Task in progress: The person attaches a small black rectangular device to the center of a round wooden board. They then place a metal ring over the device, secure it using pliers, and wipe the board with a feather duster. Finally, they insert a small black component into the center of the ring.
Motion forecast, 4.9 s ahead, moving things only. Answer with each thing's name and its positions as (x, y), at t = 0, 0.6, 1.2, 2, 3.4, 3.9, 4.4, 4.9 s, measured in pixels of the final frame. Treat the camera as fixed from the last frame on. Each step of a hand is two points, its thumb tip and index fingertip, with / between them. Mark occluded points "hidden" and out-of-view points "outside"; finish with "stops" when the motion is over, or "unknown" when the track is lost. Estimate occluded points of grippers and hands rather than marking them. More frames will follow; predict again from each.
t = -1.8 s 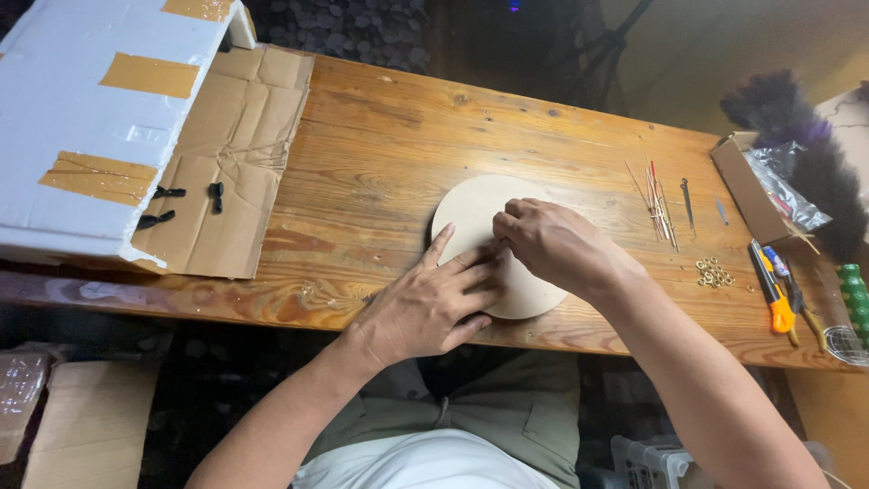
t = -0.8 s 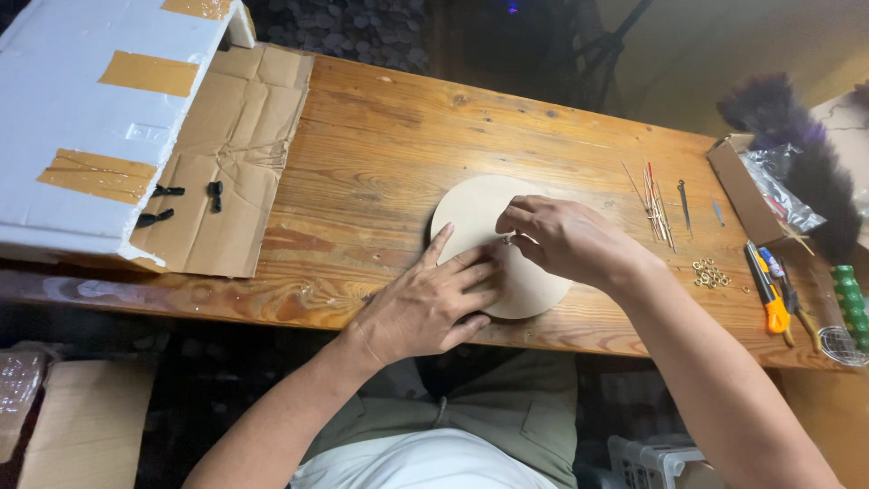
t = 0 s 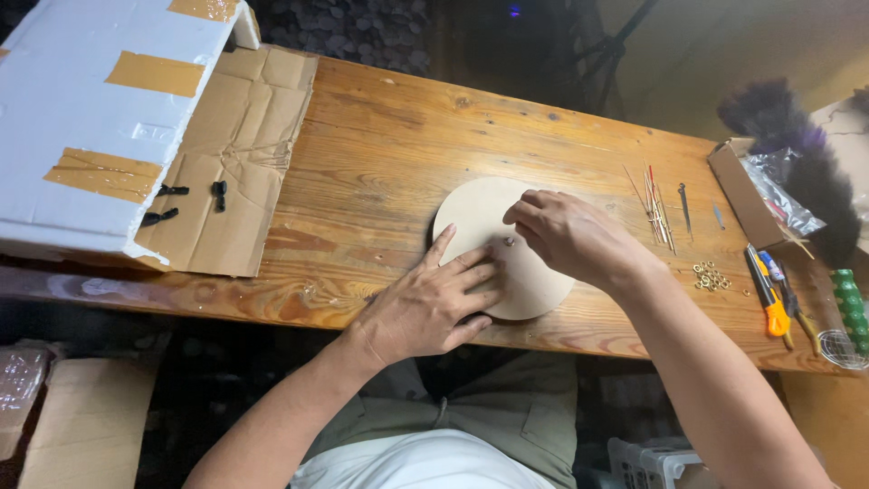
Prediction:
left hand: (488, 322)/(503, 296) (489, 322)/(505, 295) (490, 323)/(506, 295) (490, 323)/(504, 296) (488, 322)/(505, 296) (491, 325)/(506, 293) (501, 247)/(495, 244) (507, 242)/(503, 240)
right hand: (517, 230)/(514, 227) (508, 247)/(506, 238) (511, 248)/(506, 238) (510, 249)/(505, 241) (509, 251)/(505, 242) (518, 247)/(517, 238) (521, 252)/(518, 237) (520, 248)/(515, 229)

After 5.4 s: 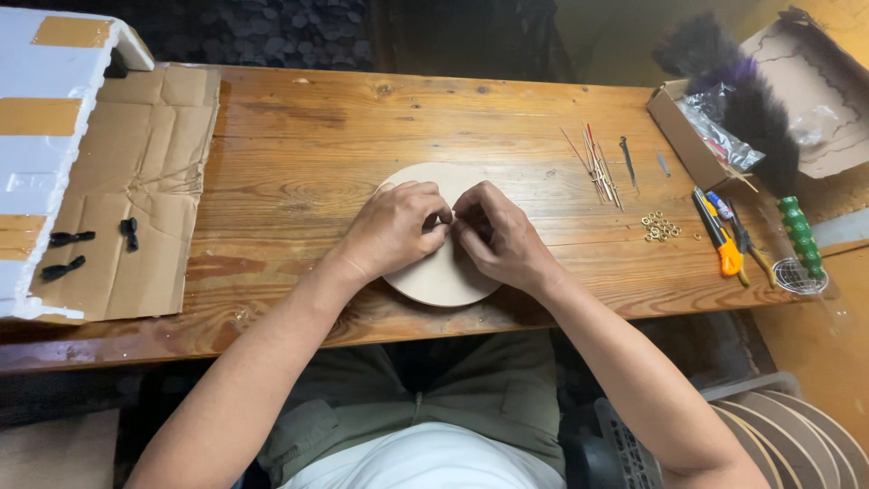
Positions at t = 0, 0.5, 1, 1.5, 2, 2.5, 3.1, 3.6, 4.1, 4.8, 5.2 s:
needle-nose pliers: (743, 240) (743, 240) (743, 240) (743, 240) (740, 224) (763, 224) (613, 234) (496, 256) (500, 246) (502, 253) (511, 246)
left hand: (445, 229)/(443, 226) (440, 227)/(439, 224) (440, 226)/(439, 224) (446, 227)/(441, 226) (443, 225)/(439, 226) (445, 226)/(439, 227) (445, 217)/(444, 215) (473, 235)/(482, 230) (475, 231)/(481, 227) (472, 249)/(475, 244) (444, 247)/(442, 224)
right hand: (461, 225)/(457, 209) (458, 234)/(453, 213) (463, 231)/(453, 217) (618, 183)/(616, 181) (739, 231)/(753, 231) (754, 233)/(761, 234) (622, 216)/(606, 222) (508, 254)/(511, 260) (518, 257)/(526, 265) (524, 263)/(531, 278) (526, 266)/(543, 276)

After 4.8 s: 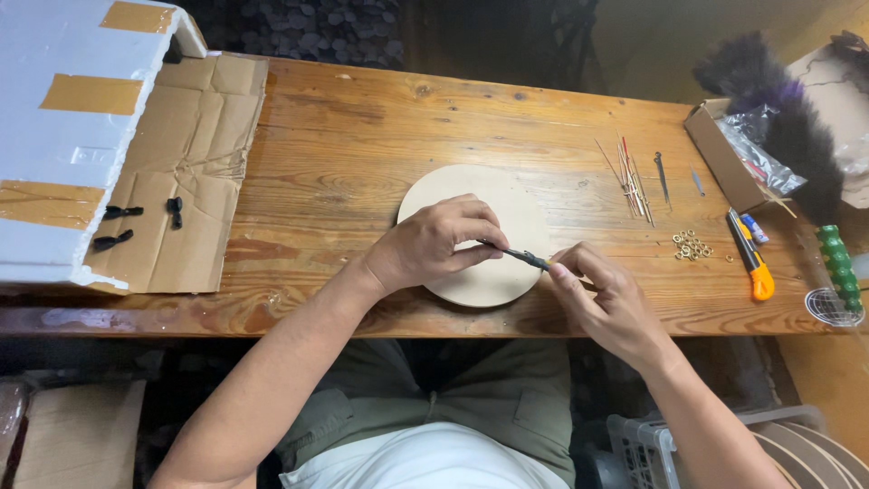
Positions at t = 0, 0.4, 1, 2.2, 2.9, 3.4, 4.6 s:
needle-nose pliers: (534, 259) (541, 253) (529, 251) (510, 249) (512, 250) (509, 249) (518, 250)
left hand: (502, 254)/(506, 249) (473, 250)/(472, 227) (473, 245)/(474, 226) (474, 232)/(473, 228) (446, 306)/(421, 196) (482, 316)/(417, 209) (464, 305)/(424, 209)
right hand: (552, 271)/(557, 286) (553, 275)/(568, 286) (533, 273)/(553, 285) (527, 270)/(514, 243) stops

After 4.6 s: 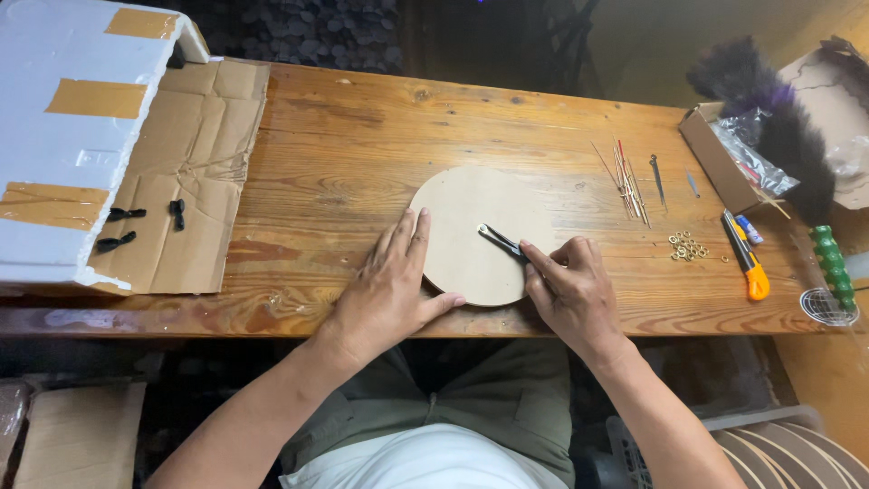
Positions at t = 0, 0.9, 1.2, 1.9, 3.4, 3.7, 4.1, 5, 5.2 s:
left hand: (465, 305)/(425, 211) (473, 291)/(460, 231) (509, 305)/(500, 241) (515, 303)/(500, 243) (484, 322)/(461, 199) (484, 318)/(442, 198) (492, 319)/(436, 202) (470, 312)/(438, 189) (478, 314)/(435, 198)
right hand: (530, 266)/(520, 244) (538, 268)/(552, 251) (537, 265)/(560, 278) (542, 264)/(564, 275) (535, 261)/(525, 240) stops

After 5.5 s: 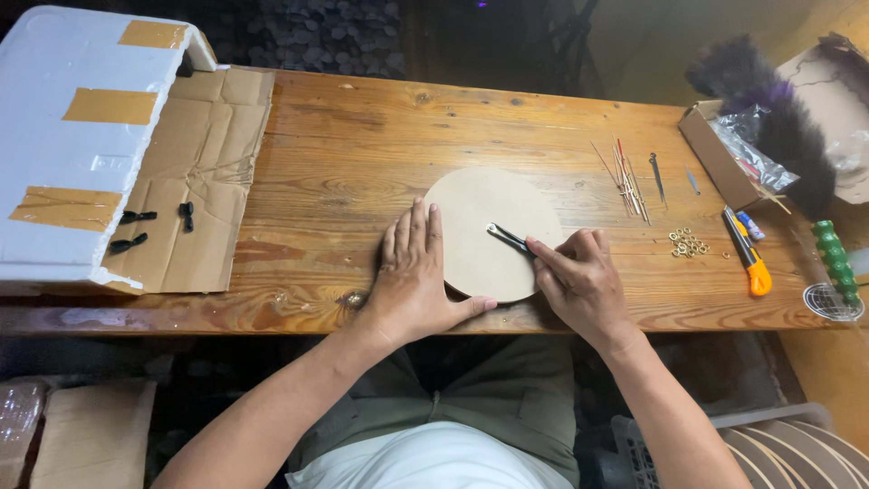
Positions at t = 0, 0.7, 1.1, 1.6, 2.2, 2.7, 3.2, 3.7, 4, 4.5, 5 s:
left hand: (497, 311)/(434, 209) (508, 314)/(438, 208) (484, 314)/(460, 192) (516, 314)/(459, 205) (523, 312)/(514, 237) (521, 310)/(513, 236) (507, 312)/(464, 190) (525, 308)/(459, 200) (533, 306)/(461, 207) (535, 307)/(462, 208) (484, 313)/(460, 190)

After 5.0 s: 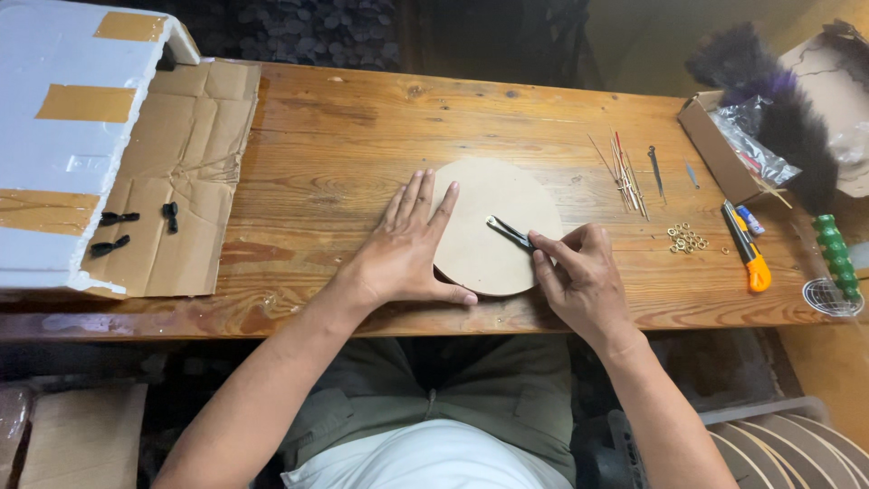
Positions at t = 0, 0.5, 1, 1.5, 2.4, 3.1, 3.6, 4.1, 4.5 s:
left hand: (478, 312)/(453, 186) (475, 307)/(457, 179) (478, 306)/(454, 181) (486, 310)/(462, 190) (519, 309)/(514, 229) (521, 309)/(511, 229) stops
right hand: (537, 255)/(530, 238) (536, 257)/(531, 240) (539, 259)/(533, 240) (542, 264)/(552, 235) (548, 260)/(573, 274) (543, 262)/(571, 277) (542, 262)/(552, 242) (542, 262)/(547, 249) (542, 263)/(572, 276)

